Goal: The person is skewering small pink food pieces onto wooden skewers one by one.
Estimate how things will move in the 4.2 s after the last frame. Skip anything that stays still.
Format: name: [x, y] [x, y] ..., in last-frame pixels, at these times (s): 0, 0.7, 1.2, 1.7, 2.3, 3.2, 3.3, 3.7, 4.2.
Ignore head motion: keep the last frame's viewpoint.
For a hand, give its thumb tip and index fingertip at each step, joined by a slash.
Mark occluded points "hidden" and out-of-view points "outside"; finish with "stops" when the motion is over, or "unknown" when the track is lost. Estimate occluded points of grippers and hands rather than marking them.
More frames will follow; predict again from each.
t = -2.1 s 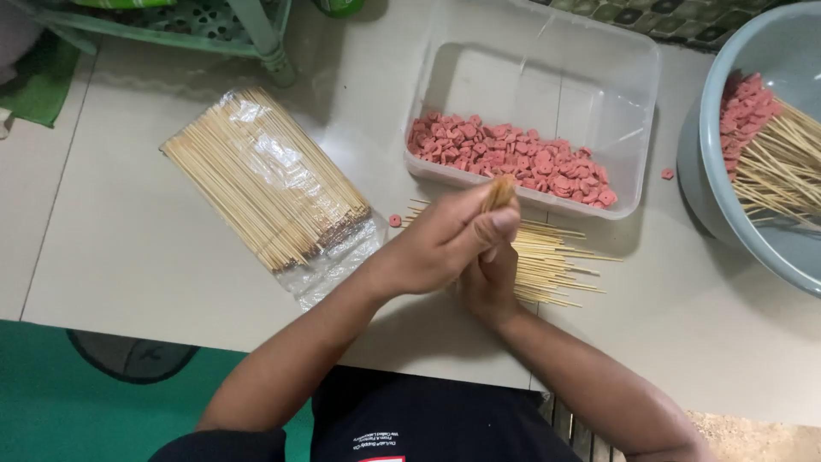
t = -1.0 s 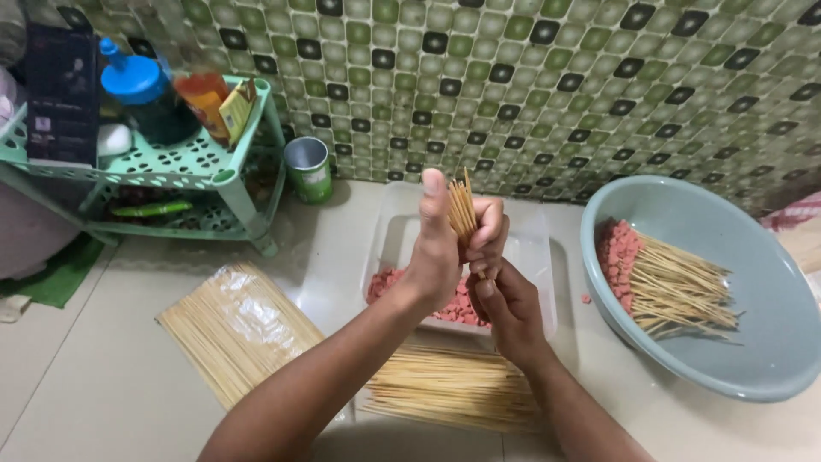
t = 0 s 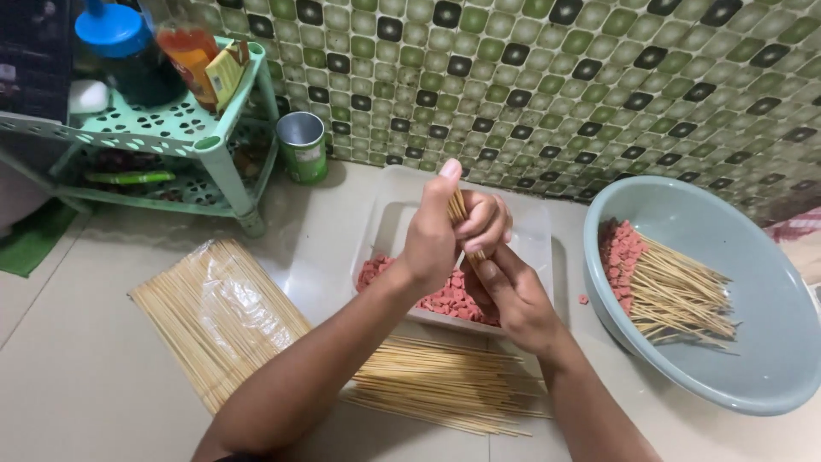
bundle of wooden skewers: [472, 241] [472, 241] [478, 240] [471, 259] [452, 248] [446, 249] [450, 251] [464, 251] [491, 239]
left hand: [446, 162]/[451, 234] [450, 165]/[486, 203] [422, 191]/[454, 212] [423, 287]/[435, 285] [447, 228]/[464, 238] [386, 189]/[417, 236] [397, 195]/[424, 242] [398, 188]/[458, 229] [407, 270]/[414, 274]
right hand: [480, 254]/[458, 275] [481, 253]/[469, 261] [478, 248]/[468, 259] [469, 266]/[460, 263] [462, 273]/[441, 256] [460, 271]/[462, 266] [461, 270]/[464, 261] [468, 271]/[468, 250] [485, 244]/[482, 253]

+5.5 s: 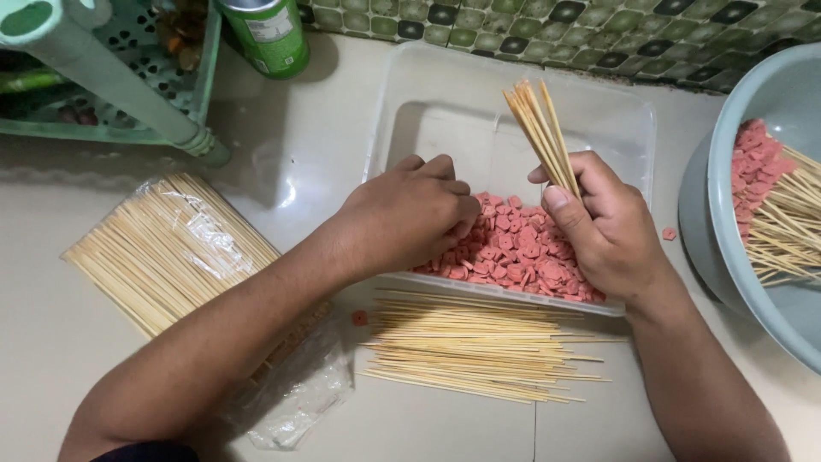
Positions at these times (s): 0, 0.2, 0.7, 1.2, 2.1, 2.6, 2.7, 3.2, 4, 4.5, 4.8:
bundle of wooden skewers: [562, 177] [570, 176] [572, 182] [568, 184] [563, 178] [562, 182] [563, 183] [573, 172] [496, 113] [483, 115] [482, 114]
single wooden skewer: hidden hidden hidden hidden [531, 174] [531, 179] [533, 180] [538, 179] [477, 120] [468, 119] [467, 123]
small pink food slice: hidden hidden [476, 114] [469, 103] [472, 110] [477, 125] [478, 124] [475, 118] [407, 109] [393, 110] [391, 113]
left hand: [458, 232]/[451, 228] [487, 219]/[494, 219] [473, 116]/[474, 107] [462, 108]/[462, 99] [473, 129]/[469, 101] [483, 152]/[483, 101] [468, 118]/[477, 94] [445, 95]/[451, 95] [511, 276]/[499, 265] [505, 269]/[495, 262] [503, 269]/[493, 260]
right hand: [554, 190]/[537, 176] [558, 187]/[539, 170] [550, 195]/[561, 183] [545, 198]/[555, 184] [545, 194]/[547, 188] [546, 196]/[546, 189] [545, 195]/[545, 188] [558, 181]/[547, 193] [496, 128]/[499, 124] [480, 126]/[489, 122] [486, 123]/[490, 118]

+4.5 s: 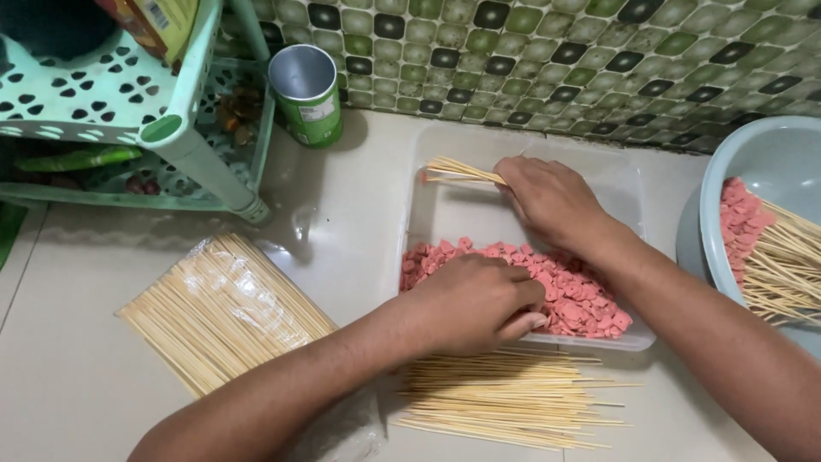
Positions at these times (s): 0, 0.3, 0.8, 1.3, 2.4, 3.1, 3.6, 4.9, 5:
bundle of wooden skewers: [500, 178] [500, 178] [503, 179] [547, 234] [543, 237] [542, 234] [562, 230] [576, 225] [577, 226]
single wooden skewer: [488, 182] [486, 187] [522, 200] stops
small pink food slice: hidden hidden hidden hidden hidden hidden [525, 253] [501, 181] [502, 183]
left hand: [537, 319]/[524, 312] [535, 319]/[522, 310] [541, 302]/[535, 303] [478, 288]/[496, 280] [477, 298]/[486, 289] [480, 306]/[493, 293] [522, 271]/[534, 251] [504, 190]/[513, 167] [505, 193]/[512, 169]
right hand: [499, 189]/[506, 184] [504, 186]/[507, 181] [505, 193]/[505, 192] [538, 249]/[537, 253] [546, 252]/[537, 249] [546, 252]/[535, 249] [555, 240]/[541, 234] [560, 236]/[561, 228] [560, 236]/[562, 229]

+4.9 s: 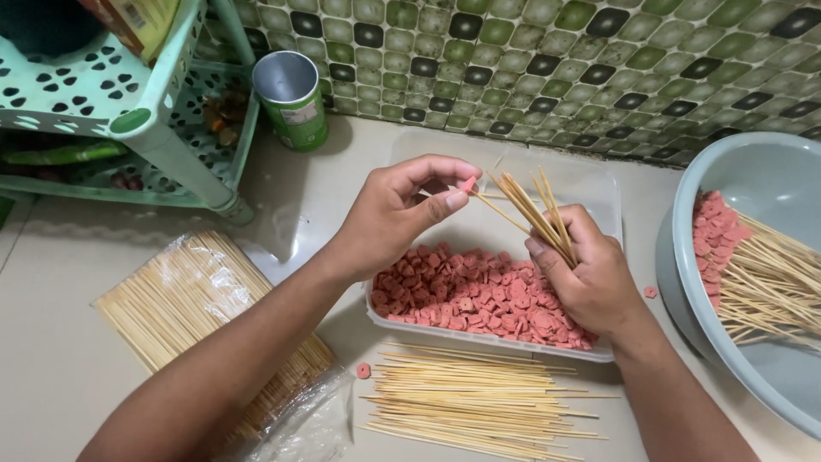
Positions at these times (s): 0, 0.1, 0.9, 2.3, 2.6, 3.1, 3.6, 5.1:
bundle of wooden skewers: [549, 234] [549, 234] [552, 235] [529, 223] [481, 197] [473, 182] [474, 179] [515, 248]
single wooden skewer: [521, 228] [521, 228] [523, 231] [496, 245] [448, 212] [445, 195] [493, 207] [493, 207]
small pink food slice: [467, 185] [468, 187] [471, 189] [444, 211] [401, 202] [404, 186] stops
left hand: [468, 193]/[479, 172] [469, 196]/[478, 174] [464, 185]/[471, 171] [511, 330]/[505, 319] [503, 331]/[498, 318] [505, 330]/[499, 316] [505, 329]/[497, 315] [451, 299]/[461, 296]
right hand: [533, 244]/[534, 236] [533, 244]/[535, 236] [533, 244]/[535, 236] [522, 237]/[522, 243] [482, 205]/[480, 207] [473, 198]/[472, 197] [477, 194]/[474, 194] [513, 268]/[503, 251]

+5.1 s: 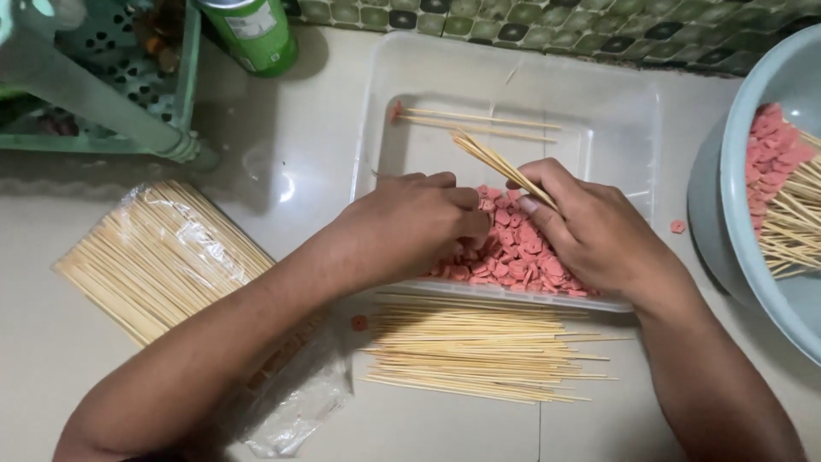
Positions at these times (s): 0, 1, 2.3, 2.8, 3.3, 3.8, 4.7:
bundle of wooden skewers: [529, 186] [579, 168] [577, 171] [578, 171] [579, 171] [580, 173] [574, 156]
small pink food slice: hidden [481, 139] [466, 112] [470, 115] [474, 120] [479, 126] [482, 118]
left hand: [453, 248]/[465, 244] [479, 142]/[482, 134] [461, 120]/[459, 117] [467, 130]/[463, 122] [474, 132]/[467, 115] [469, 126]/[475, 112] [486, 173]/[485, 170]
right hand: [526, 210]/[514, 190] [558, 177]/[567, 155] [552, 181]/[553, 187] [551, 183]/[554, 186] [550, 183]/[554, 183] [552, 184]/[553, 180] [545, 164]/[549, 181]

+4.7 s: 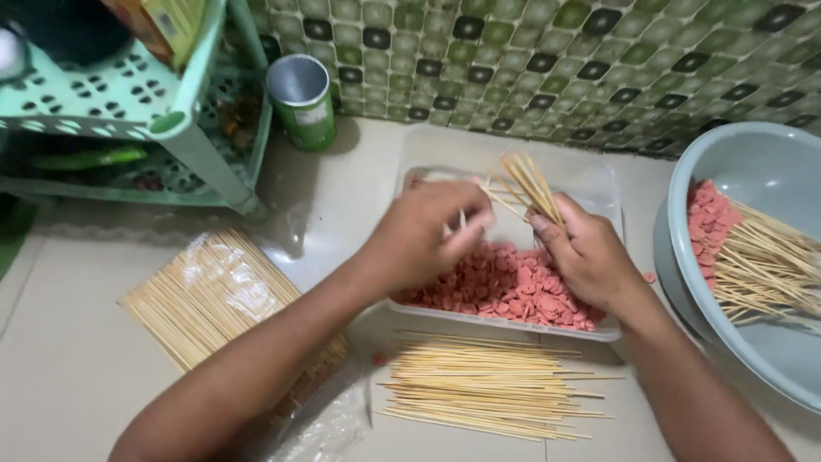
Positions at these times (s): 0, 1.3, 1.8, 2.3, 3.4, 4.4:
bundle of wooden skewers: [552, 213] [472, 172] [483, 170] [507, 230] [511, 250] [523, 235]
single wooden skewer: [523, 218] [464, 181] [470, 189] [478, 190] stops
small pink food slice: [481, 185] [408, 177] stops
left hand: [487, 222]/[486, 220] [481, 283]/[477, 273] [477, 284]/[475, 271] [474, 277]/[473, 267] [460, 294]/[470, 293] [477, 280]/[488, 266]
right hand: [530, 219]/[535, 232] [484, 181]/[475, 179] [485, 178]/[483, 178] [508, 242]/[489, 232] [517, 261]/[498, 246] [522, 248]/[503, 234]

